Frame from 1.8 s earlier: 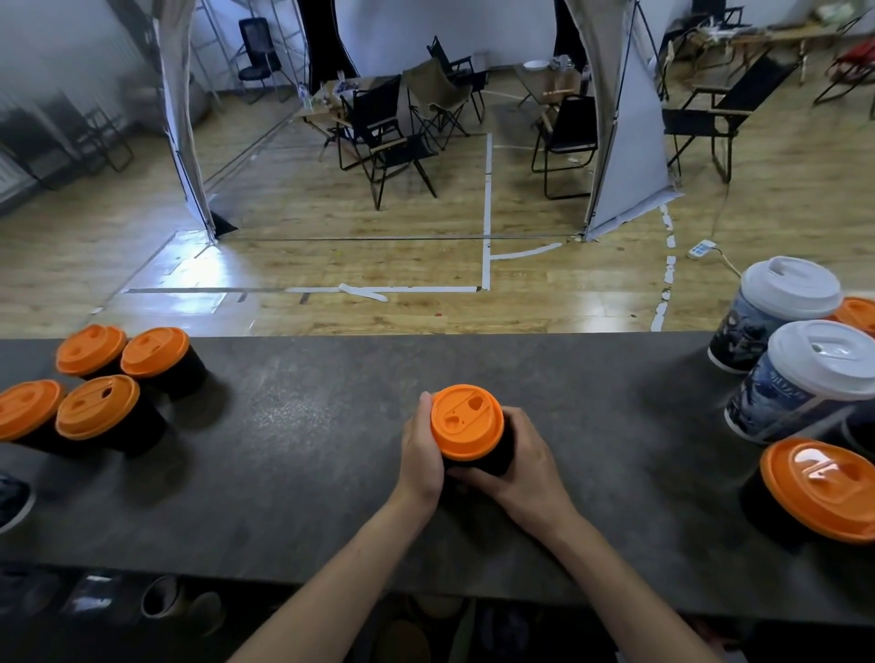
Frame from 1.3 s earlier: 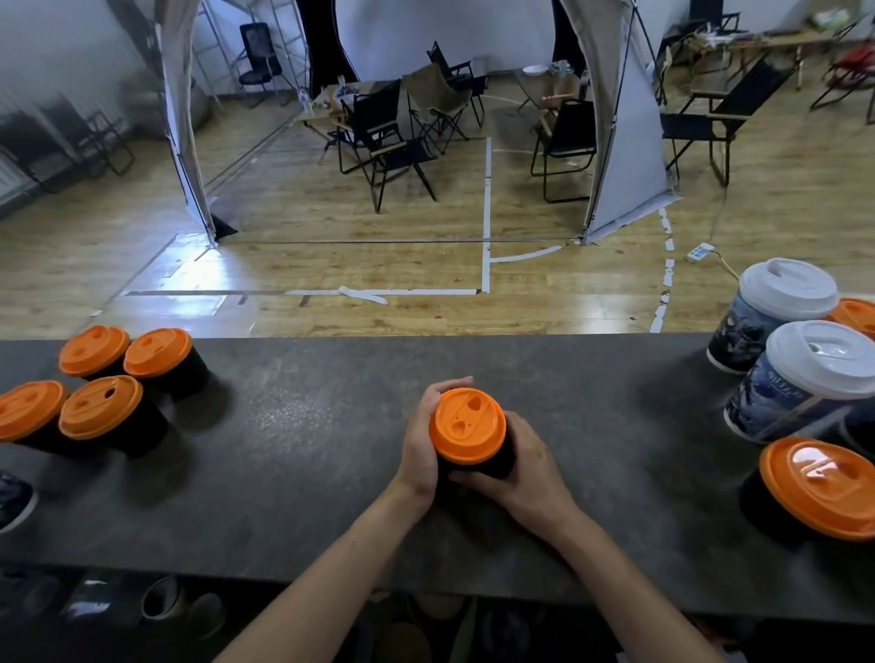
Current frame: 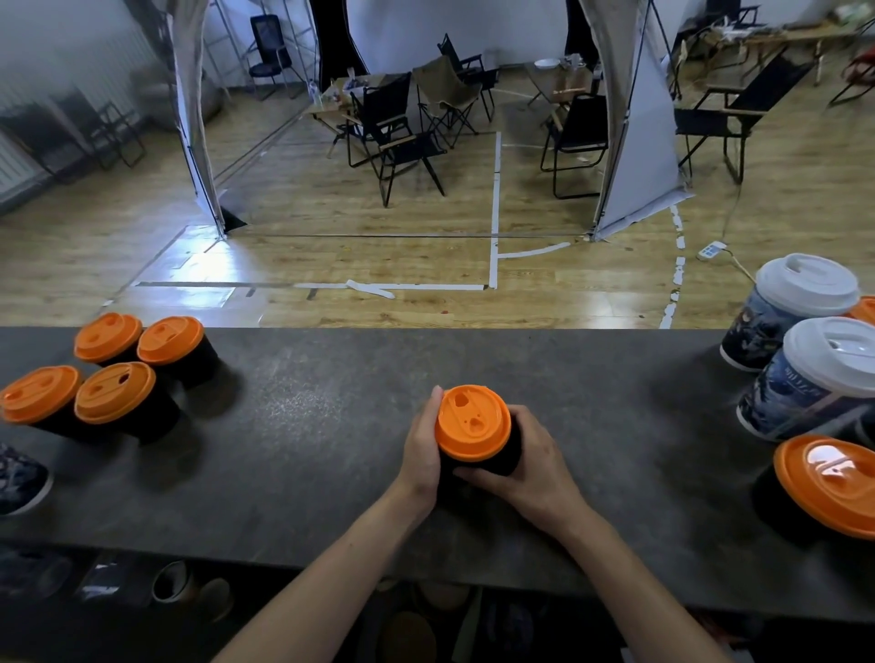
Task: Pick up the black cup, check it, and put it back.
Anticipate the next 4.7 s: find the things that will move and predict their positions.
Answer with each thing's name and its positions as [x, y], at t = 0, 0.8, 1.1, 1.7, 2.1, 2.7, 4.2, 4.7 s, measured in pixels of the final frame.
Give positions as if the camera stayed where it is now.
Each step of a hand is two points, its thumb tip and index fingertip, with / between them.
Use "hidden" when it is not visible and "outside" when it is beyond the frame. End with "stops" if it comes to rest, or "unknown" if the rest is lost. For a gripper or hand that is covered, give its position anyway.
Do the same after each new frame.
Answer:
left hand: [440, 384]/[473, 399] [433, 389]/[474, 404] [438, 375]/[477, 392] [430, 391]/[463, 406] [432, 389]/[466, 406] [429, 385]/[468, 399] [429, 392]/[468, 398] [426, 383]/[450, 387]

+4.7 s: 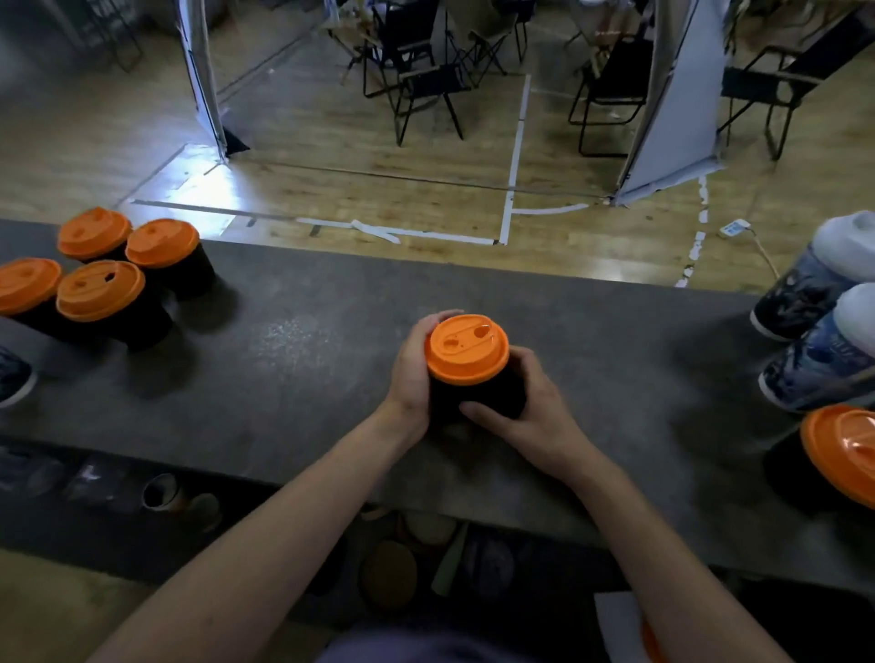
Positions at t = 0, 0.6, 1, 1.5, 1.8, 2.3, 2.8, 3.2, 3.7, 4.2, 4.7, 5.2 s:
black cup with orange lid: [472, 364] [500, 285] [516, 274] [522, 271] [532, 269] [523, 275] [522, 266] [536, 257] [534, 263] [535, 268] stops
left hand: [437, 315]/[462, 323] [500, 256]/[505, 242] [532, 259]/[529, 223] [527, 237]/[523, 224] [522, 248]/[528, 217] [550, 267]/[522, 219] [532, 250]/[530, 198] [544, 276]/[532, 195] [526, 280]/[524, 199] [521, 255]/[524, 202] [535, 278]/[524, 187] [507, 248]/[516, 205]
right hand: [465, 408]/[489, 353] [540, 281]/[461, 320] [564, 265]/[463, 336] [574, 254]/[469, 320] [577, 252]/[470, 314] [573, 262]/[462, 309] [590, 254]/[463, 319] [607, 228]/[488, 287] [590, 252]/[475, 306] [602, 249]/[482, 318] [587, 257]/[483, 317] [598, 257]/[483, 301]

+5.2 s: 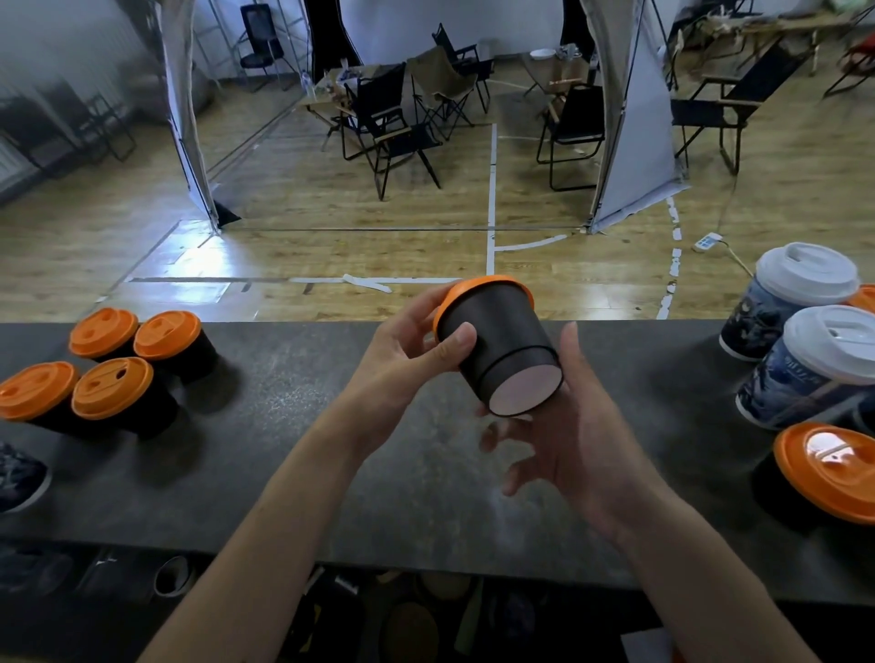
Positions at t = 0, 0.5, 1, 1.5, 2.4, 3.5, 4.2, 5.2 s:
black cup with orange lid: [496, 344] [501, 345] [497, 357] [489, 366] [346, 427] [62, 471] stops
black cup with orange lid: [822, 478] [822, 478] [822, 478] [822, 478] [822, 478] [822, 478] [822, 478] [644, 416]
left hand: [474, 327]/[479, 285] [502, 343]/[489, 293] [443, 337]/[481, 332] [442, 353]/[505, 354] [375, 447]/[316, 401] [96, 512]/[22, 519] [601, 406]/[573, 356] [681, 449]/[654, 378]
right hand: [552, 328]/[461, 371] [539, 338]/[464, 370] [479, 373]/[542, 337] [469, 378]/[501, 311] [380, 462]/[366, 403] [152, 469]/[146, 437] [659, 376]/[652, 330] [768, 361]/[846, 324]

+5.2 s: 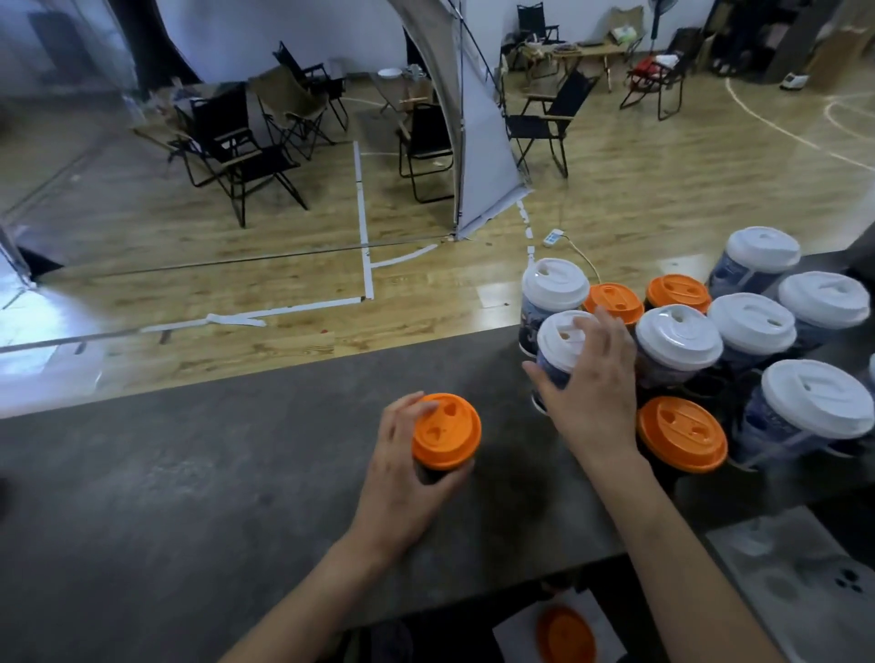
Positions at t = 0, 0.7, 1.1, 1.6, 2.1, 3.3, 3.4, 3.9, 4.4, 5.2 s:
black cup with orange lid: [444, 436] [220, 466] [207, 466] [226, 489] [247, 490] [241, 498] [237, 499] [241, 499] stops
blue printed cup with white lid: [562, 355] [317, 392] [314, 394] [321, 396] stops
left hand: [468, 463]/[437, 403] [244, 492]/[197, 438] [218, 480]/[178, 418] [187, 490]/[197, 450] [185, 475]/[225, 457] [185, 467]/[227, 473] [175, 461]/[236, 462] [186, 464]/[233, 475] [186, 468]/[239, 461] [177, 467]/[233, 481]
right hand: [531, 367]/[577, 327] [284, 415]/[327, 341] [277, 425]/[331, 339] [263, 557]/[298, 487] [201, 547]/[243, 466] [196, 553]/[247, 474] [196, 553]/[241, 476] [199, 553]/[236, 472] [194, 553]/[242, 471] [193, 556]/[243, 475]

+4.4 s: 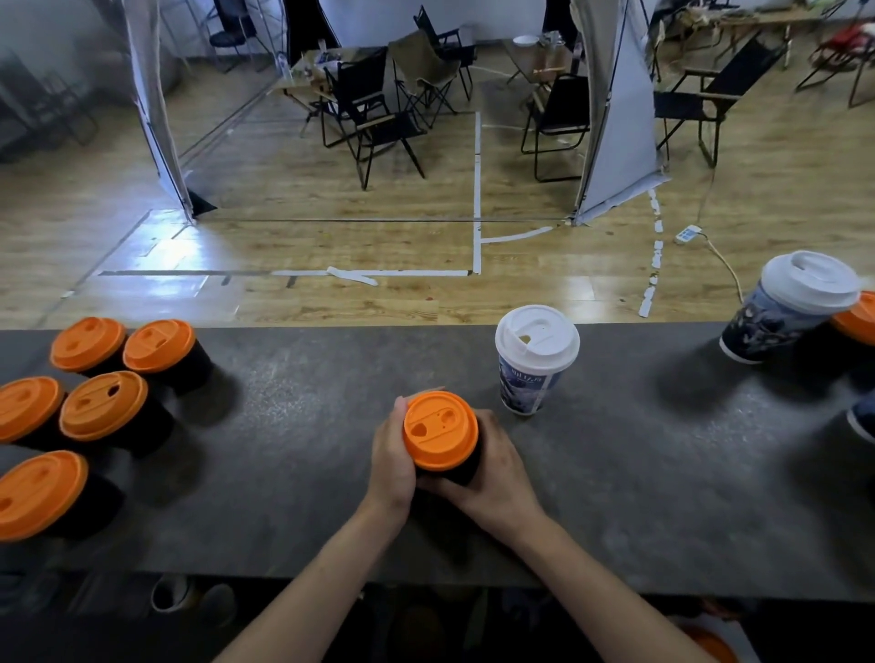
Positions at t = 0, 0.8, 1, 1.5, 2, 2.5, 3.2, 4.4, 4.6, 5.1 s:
black cup with orange lid: [443, 436] [441, 435] [438, 436] [439, 438] [436, 440] [436, 439] [436, 441] [431, 444] [432, 444] [423, 360]
left hand: [402, 401]/[442, 404] [395, 398]/[436, 421] [400, 392]/[440, 409] [394, 400]/[432, 423] [393, 403]/[428, 430] [393, 402]/[431, 422] [396, 404]/[434, 425] [405, 392]/[444, 405] [403, 394]/[445, 408] [372, 288]/[415, 287]
right hand: [415, 478]/[449, 414] [414, 480]/[448, 417] [419, 478]/[448, 425] [415, 485]/[446, 426] [412, 487]/[446, 425] [414, 482]/[447, 424] [413, 483]/[445, 421] [415, 487]/[439, 425] [417, 486]/[441, 420] [431, 364]/[417, 380]

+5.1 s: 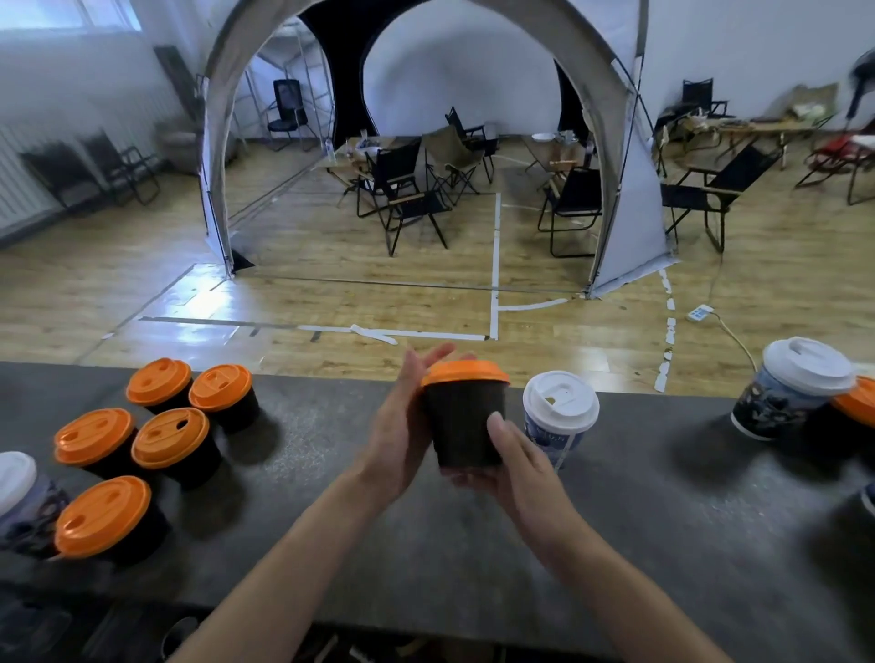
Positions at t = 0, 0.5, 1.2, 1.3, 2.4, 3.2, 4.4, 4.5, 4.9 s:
black cup with orange lid: [465, 413] [520, 274] [617, 238] [628, 237] [630, 295] [493, 329] [467, 340] [462, 342] [460, 358]
left hand: [428, 350]/[459, 351] [500, 249]/[512, 216] [639, 243]/[598, 171] [647, 236]/[606, 175] [613, 285]/[580, 246] [478, 304]/[463, 284] [449, 316]/[457, 305] [438, 319]/[459, 313] [437, 329]/[458, 332]
right hand: [474, 416]/[457, 431] [586, 253]/[470, 306] [669, 217]/[552, 287] [688, 222]/[561, 299] [621, 355]/[681, 248] [489, 382]/[534, 289] [452, 402]/[504, 320] [437, 409]/[501, 325] [434, 415]/[493, 338]

